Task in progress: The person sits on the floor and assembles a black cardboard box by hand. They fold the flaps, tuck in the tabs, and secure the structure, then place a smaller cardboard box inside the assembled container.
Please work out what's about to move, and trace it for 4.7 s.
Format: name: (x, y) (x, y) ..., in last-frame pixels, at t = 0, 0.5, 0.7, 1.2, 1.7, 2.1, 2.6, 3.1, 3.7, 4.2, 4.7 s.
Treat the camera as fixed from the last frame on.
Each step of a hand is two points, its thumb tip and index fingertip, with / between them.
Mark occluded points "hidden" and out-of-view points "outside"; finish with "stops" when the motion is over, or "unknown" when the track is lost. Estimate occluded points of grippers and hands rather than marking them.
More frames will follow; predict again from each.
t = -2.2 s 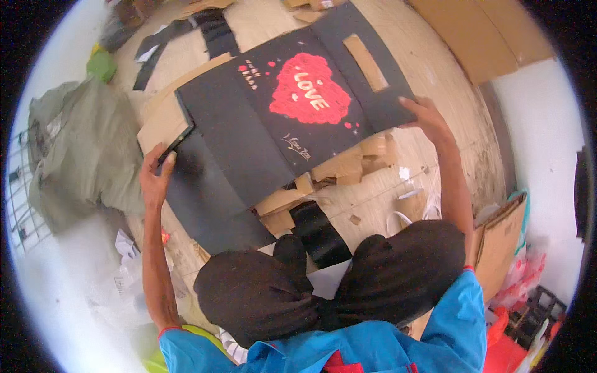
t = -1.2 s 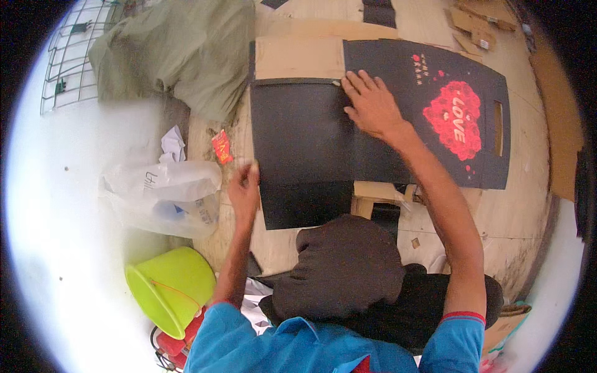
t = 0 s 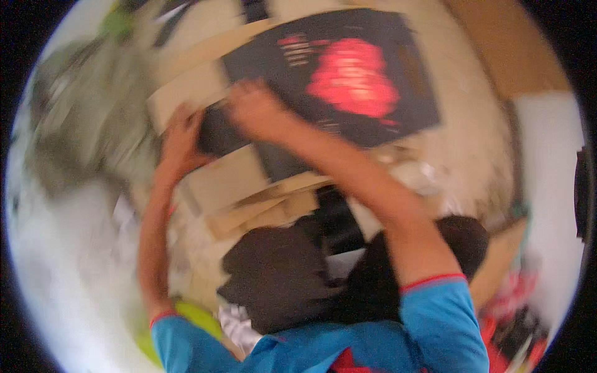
small flattened parcel box labelled 4307: hidden (455, 241) (455, 241) (455, 241) (443, 229) (464, 246) (394, 150) (229, 144) (229, 143) (227, 144) (221, 136)
folded brown cardboard bundle: (499, 261) (499, 261) (499, 261) (515, 259) (513, 243) stops
left hand: (209, 156)/(202, 107) (198, 166)/(189, 113) (195, 171)/(182, 112) (191, 166)/(181, 108) (181, 172)/(169, 119) (187, 172)/(183, 115) (207, 170)/(197, 111) (208, 162)/(200, 119) (184, 150)/(171, 113) (216, 151)/(188, 116) (227, 159)/(212, 138)
right hand: (242, 118)/(238, 106) (279, 102)/(277, 90) (385, 104)/(394, 101) (469, 236)/(476, 238) (437, 228)/(448, 216) (465, 244)/(468, 239) (423, 125)/(418, 112) (199, 141)/(200, 123) (195, 135)/(205, 116) (201, 128)/(195, 113) (224, 143)/(215, 118)

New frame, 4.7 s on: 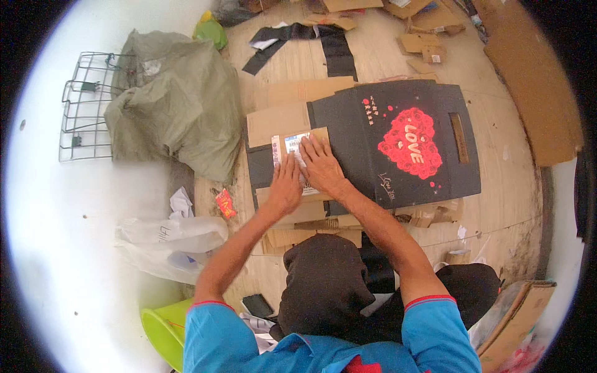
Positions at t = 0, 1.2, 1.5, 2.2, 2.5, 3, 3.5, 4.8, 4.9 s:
black LOVE gift box: (364, 147) (375, 147) (370, 145) (373, 150) (368, 152) (365, 159) (368, 153) (375, 130) (375, 130)
small flattened parcel box labelled 4307: (303, 160) (298, 164) (300, 159) (306, 153) (296, 150) (291, 157) (288, 152) stops
left hand: (302, 181)/(294, 159) (314, 153)/(300, 131) (290, 146)/(270, 128) (267, 139)/(260, 143) (258, 142)/(247, 143) (249, 149)/(246, 154) (284, 128)/(269, 108) (334, 138)/(330, 118) (332, 144)/(329, 124)
right hand: (305, 166)/(303, 144) (464, 162)/(472, 173) (464, 166)/(471, 177) (470, 172)/(478, 180) (463, 167)/(471, 176) (459, 167)/(461, 179) (467, 174)/(475, 189) (424, 157)/(440, 151) (426, 155)/(442, 151)

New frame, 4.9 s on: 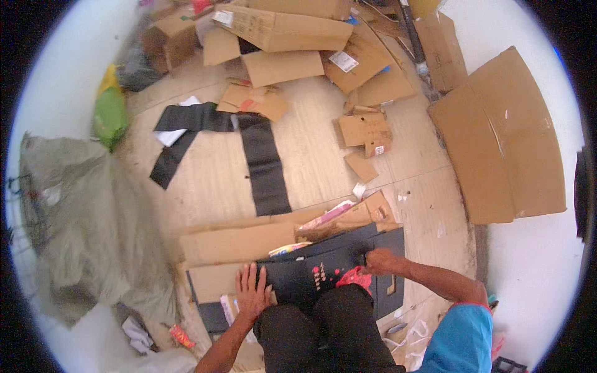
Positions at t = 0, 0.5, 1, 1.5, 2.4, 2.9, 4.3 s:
long flattened brown carton: (387, 84) (387, 84) (382, 86) (403, 124) (433, 208) (427, 250) (427, 250)
small torn cardboard piece with a hole: (364, 130) (373, 145) (381, 180) (381, 180) (381, 180) (379, 179) (384, 167)
blue beer carton: (384, 69) (384, 69) (384, 69) (384, 69) (384, 69) (384, 69) (346, 97)
left hand: (269, 287)/(262, 269) (269, 304)/(259, 287) (266, 309)/(254, 292) (264, 298)/(252, 282) (299, 240)/(293, 222) (305, 238)/(298, 226) (301, 253)/(292, 236)
right hand: (361, 276)/(376, 264) (389, 118)/(398, 128) (379, 98)/(381, 104) (409, 172)/(412, 174) (438, 257)/(440, 266) (389, 183)/(400, 180) (367, 84)/(372, 87)

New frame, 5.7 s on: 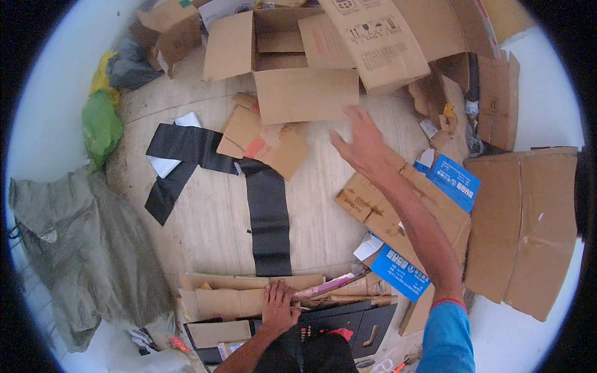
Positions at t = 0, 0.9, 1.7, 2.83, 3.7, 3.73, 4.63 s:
open brown box with red print: (285, 54) (248, 129) (257, 163) (441, 339) (427, 338) (430, 337) (434, 342)
left hand: (298, 308)/(291, 290) (301, 307)/(293, 292) (301, 305)/(293, 290) (304, 320)/(297, 306) (353, 359)/(354, 353) (347, 356)/(349, 350) (334, 359)/(335, 354)
right hand: (335, 133)/(346, 109) (281, 179)/(295, 167) (288, 230)/(296, 219) (404, 358)/(415, 354) (402, 347)/(402, 350) (406, 347)/(406, 350) (380, 347)/(383, 352)

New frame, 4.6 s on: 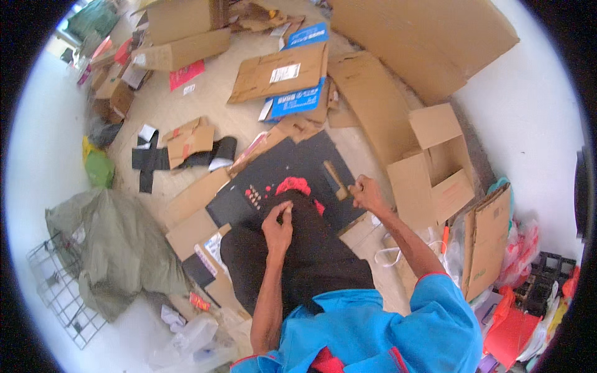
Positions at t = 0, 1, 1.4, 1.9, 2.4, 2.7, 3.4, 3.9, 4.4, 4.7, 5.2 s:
flattened brown box with white shipping label: (280, 73) (278, 74) (268, 68) (256, 79) stops
blue beer carton: (298, 89) (295, 87) (303, 69) (350, 63) (288, 168) (287, 184) (275, 215) (268, 220) (270, 223) stops
left hand: (288, 210)/(288, 205) (253, 226)/(254, 222) (260, 226)/(260, 222) (282, 198)/(249, 174) (284, 203)/(267, 176) (223, 196)/(241, 178) (209, 230)/(230, 209) (182, 259)/(199, 236) (197, 271)/(205, 255) (203, 268)/(213, 253) (204, 266)/(192, 258)
right hand: (350, 187)/(360, 193) (315, 103)/(315, 110) (321, 85)/(321, 90) (405, 129)/(396, 134) (306, 232)/(306, 218) (277, 276)/(272, 226) (313, 202)/(317, 193) (318, 249)/(320, 213) (336, 276)/(320, 236) (341, 260)/(326, 230) (337, 243)/(321, 232)

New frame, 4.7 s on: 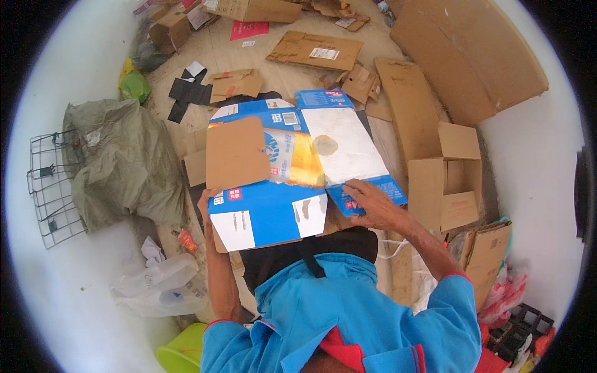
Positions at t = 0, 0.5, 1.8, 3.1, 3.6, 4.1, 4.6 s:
blue beer carton: (300, 168) (307, 163) (296, 149) (300, 158) (303, 149) (304, 151) (298, 158)
left hand: (215, 191)/(229, 182) (219, 187)/(209, 177) (323, 131)/(318, 129) (318, 156)/(315, 152) (337, 139)/(334, 139) (348, 149)/(345, 148) (344, 157)/(342, 151)
right hand: (352, 221)/(347, 187) (362, 190)/(352, 173) (344, 137)/(340, 107) (341, 133)/(341, 126) (341, 118)/(344, 112) (341, 120)/(341, 115) (351, 128)/(350, 119)

